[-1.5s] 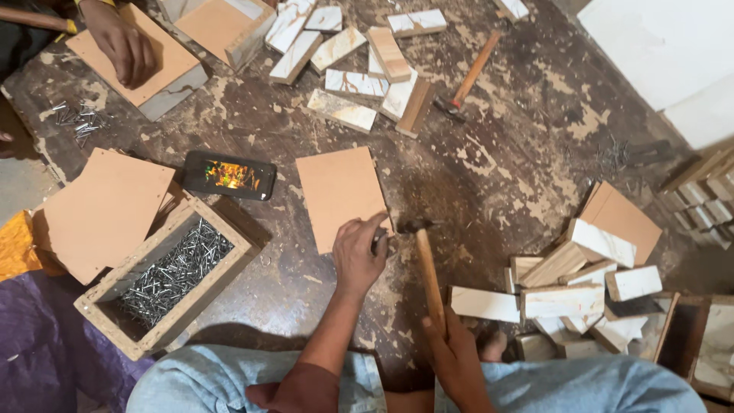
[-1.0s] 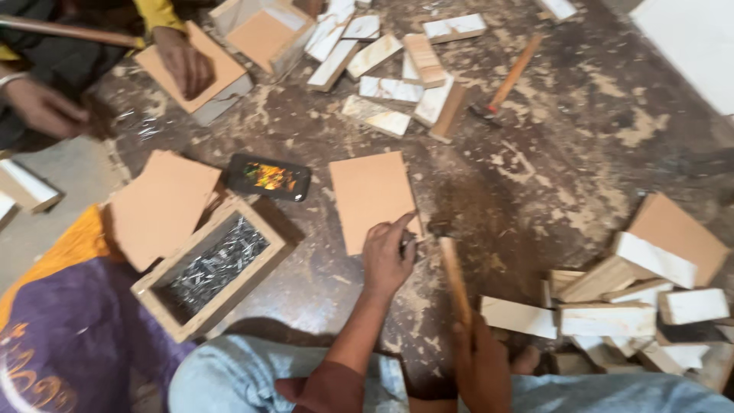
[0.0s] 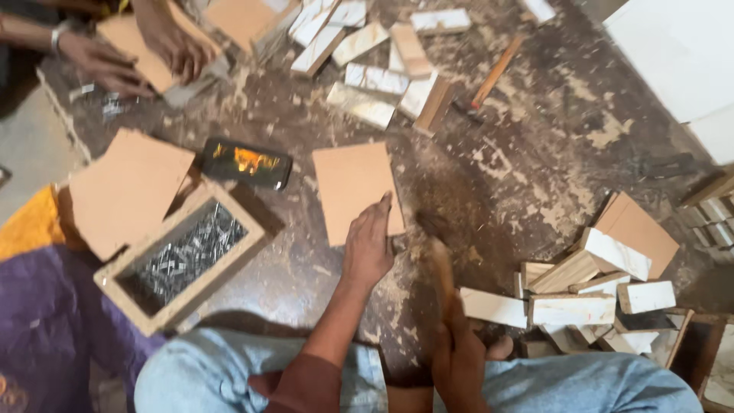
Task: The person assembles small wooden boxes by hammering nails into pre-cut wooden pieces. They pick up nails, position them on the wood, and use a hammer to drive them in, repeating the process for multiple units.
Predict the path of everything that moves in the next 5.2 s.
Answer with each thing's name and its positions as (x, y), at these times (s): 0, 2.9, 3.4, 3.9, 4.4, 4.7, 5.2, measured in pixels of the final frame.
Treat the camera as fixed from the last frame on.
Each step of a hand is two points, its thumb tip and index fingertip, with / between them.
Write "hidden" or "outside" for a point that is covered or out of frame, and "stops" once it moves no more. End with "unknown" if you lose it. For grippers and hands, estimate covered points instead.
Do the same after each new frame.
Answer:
hammer with light wooden handle: (444, 275) (394, 260) (388, 266) (383, 263) (373, 272) (372, 265) (360, 271)
left hand: (381, 237)/(385, 193) (306, 233)/(308, 216) (331, 231)/(336, 223) (338, 234)/(343, 224) (338, 236)/(333, 213) stops
right hand: (436, 319)/(447, 288) (404, 297)/(414, 267) (397, 301)/(407, 269) (398, 308)/(408, 280) (395, 315)/(401, 282) stops

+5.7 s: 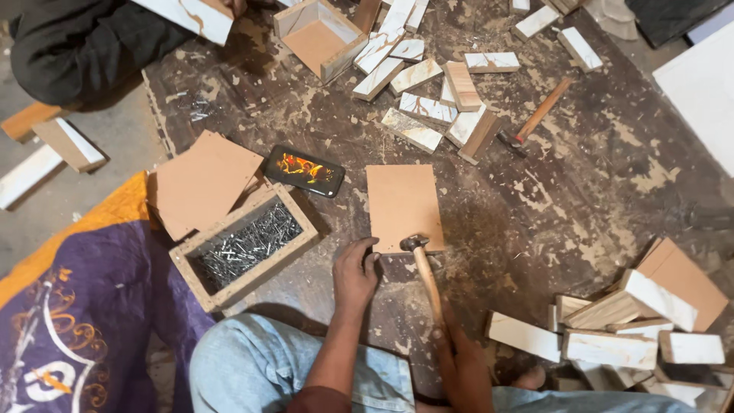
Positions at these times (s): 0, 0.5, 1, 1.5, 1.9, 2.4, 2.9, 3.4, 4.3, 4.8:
hammer with light wooden handle: (429, 285) (432, 282) (428, 280) (415, 286) (488, 241) (501, 231) stops
tan rectangular board panel: (405, 206) (405, 206) (405, 206) (405, 206) (414, 211) (496, 285) (456, 206) (416, 221) (413, 213) (411, 212)
wooden strip with dark grey face: hidden hidden hidden hidden hidden (407, 181) (403, 274) (405, 269) (408, 259) hidden
left hand: (373, 252)/(374, 237) (374, 253)/(375, 237) (372, 255)/(372, 237) (373, 255)/(373, 235) (395, 251)/(381, 229) (378, 180)/(376, 175) (373, 261)/(384, 247) (377, 271)/(370, 244) (372, 261)/(375, 246) (373, 259)/(376, 250)
right hand: (440, 331)/(448, 302) (439, 332)/(449, 306) (441, 338)/(448, 311) (438, 336)/(441, 312) (483, 281)/(498, 254) (539, 254)/(531, 254) (479, 250)/(484, 231) (436, 259)/(446, 223) (435, 255)/(435, 239) (441, 251)/(439, 238)

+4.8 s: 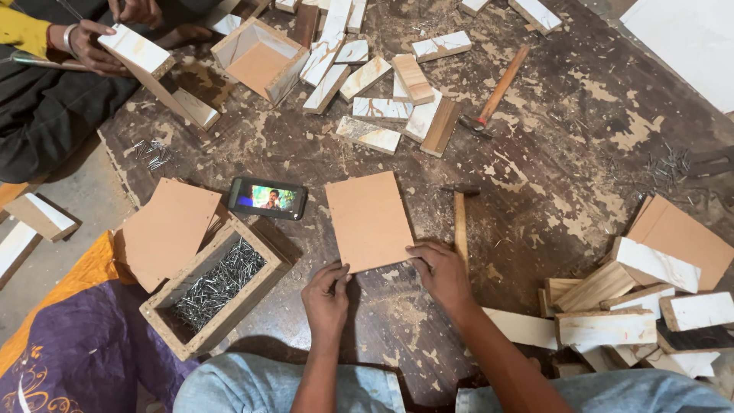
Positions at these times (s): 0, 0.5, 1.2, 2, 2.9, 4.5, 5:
hammer with light wooden handle: (460, 227) (460, 227) (460, 227) (460, 227) (463, 271) (442, 282) (429, 281)
left hand: (344, 274)/(346, 265) (342, 276)/(344, 266) (230, 253)/(227, 255) (401, 255)/(407, 248) (404, 258)/(405, 232) (229, 266)/(227, 263) (169, 286)/(173, 285)
right hand: (407, 256)/(404, 243) (410, 259)/(405, 250) (411, 256)/(407, 248) (413, 257)/(410, 249) (472, 301)/(454, 306) (429, 300)/(422, 300) unknown

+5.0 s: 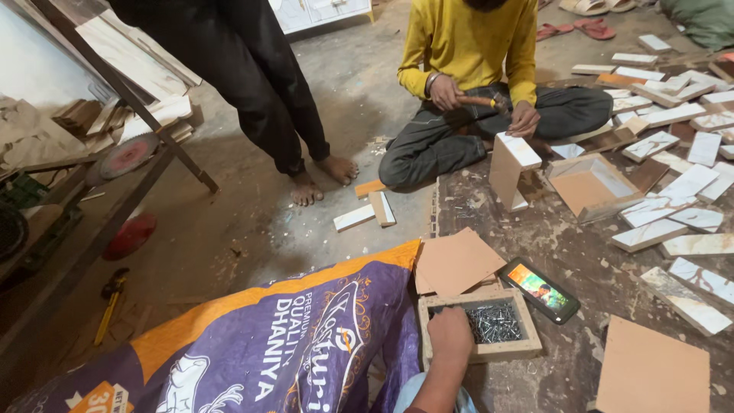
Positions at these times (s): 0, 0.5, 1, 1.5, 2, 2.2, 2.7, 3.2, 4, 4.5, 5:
left hand: (461, 313)/(461, 314) (536, 342)/(542, 335) outside/(631, 412) outside/(633, 389) outside/(630, 388) outside/(618, 400) outside/(611, 411) outside/(606, 400) (624, 409)/(627, 403) (453, 335)/(446, 336) (350, 388)/(333, 360)

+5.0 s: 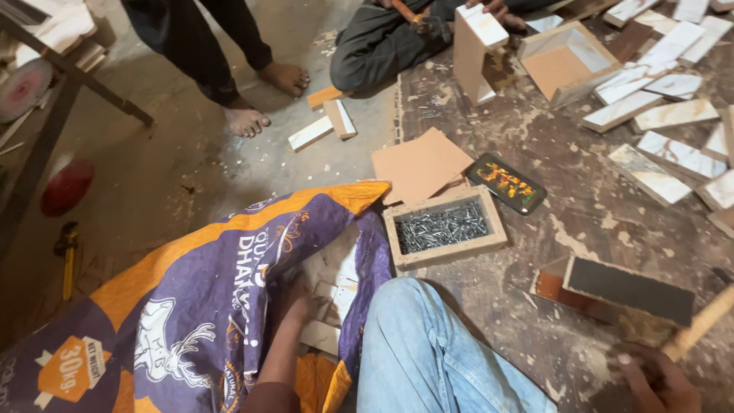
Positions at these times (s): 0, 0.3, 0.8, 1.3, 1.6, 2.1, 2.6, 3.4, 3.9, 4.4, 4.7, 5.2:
wooden strip with dark grey face: (630, 291) (630, 291) (630, 291) (655, 310) (640, 319) (637, 325) (634, 324) (626, 322) (635, 326) (606, 310) (605, 310) (639, 323)
wooden piece with orange face: hidden (314, 281) (644, 411) (686, 324) (670, 335) (647, 336) (640, 333) (655, 334) (667, 340) (679, 346) (679, 352) hidden
left hand: (326, 297)/(307, 275) (326, 287)/(315, 261) outside/(586, 370) (633, 325)/(684, 285) (620, 335)/(667, 295) (656, 367)/(667, 302) (659, 367)/(659, 304) (647, 362)/(655, 303) (650, 363)/(664, 307) (484, 223)/(467, 220) (484, 210)/(472, 211) (641, 301)/(661, 300)
right hand: (623, 349)/(623, 339) (627, 361)/(627, 344) outside/(681, 388) (656, 325)/(693, 300) (639, 329)/(688, 302) (630, 339)/(670, 317) (624, 348)/(670, 324) (618, 349)/(699, 305) (646, 362)/(663, 329) (644, 357)/(663, 331) (647, 360)/(667, 331) (646, 359)/(668, 328)

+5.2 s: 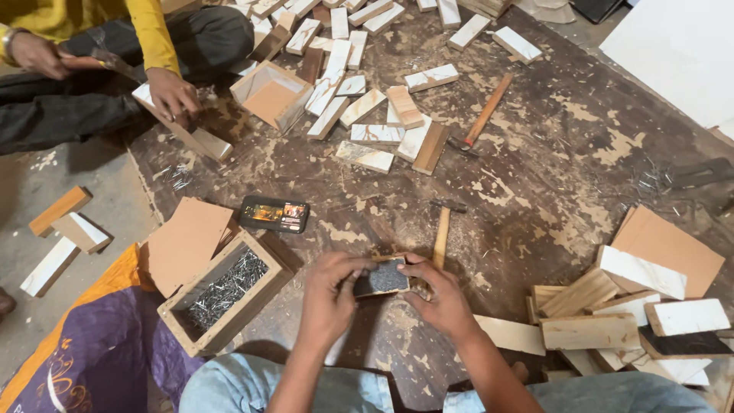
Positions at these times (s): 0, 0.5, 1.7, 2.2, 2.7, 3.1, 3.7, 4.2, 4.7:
hammer with light wooden handle: (442, 235) (442, 235) (463, 324) (470, 314) (449, 250) (449, 250) (444, 240) (472, 342) (468, 319)
wooden strip with dark grey face: (376, 279) (358, 284) (352, 284) (352, 284) (379, 280) (381, 283) (375, 283) (365, 282) (366, 280)
left hand: (355, 267)/(365, 259) (393, 272)/(400, 265) (402, 283)/(400, 249) (401, 282)/(399, 248) (401, 301)/(388, 252) (405, 304)/(392, 256) (404, 301)/(393, 256) (398, 301)/(394, 254) (398, 300)/(395, 254)
right hand: (404, 296)/(402, 267) (406, 297)/(403, 272) (487, 387)/(487, 344) (496, 377)/(500, 336) (414, 307)/(427, 252) (389, 306)/(393, 268) (449, 267)/(456, 257) (499, 409)/(493, 356) (490, 396)/(492, 351)

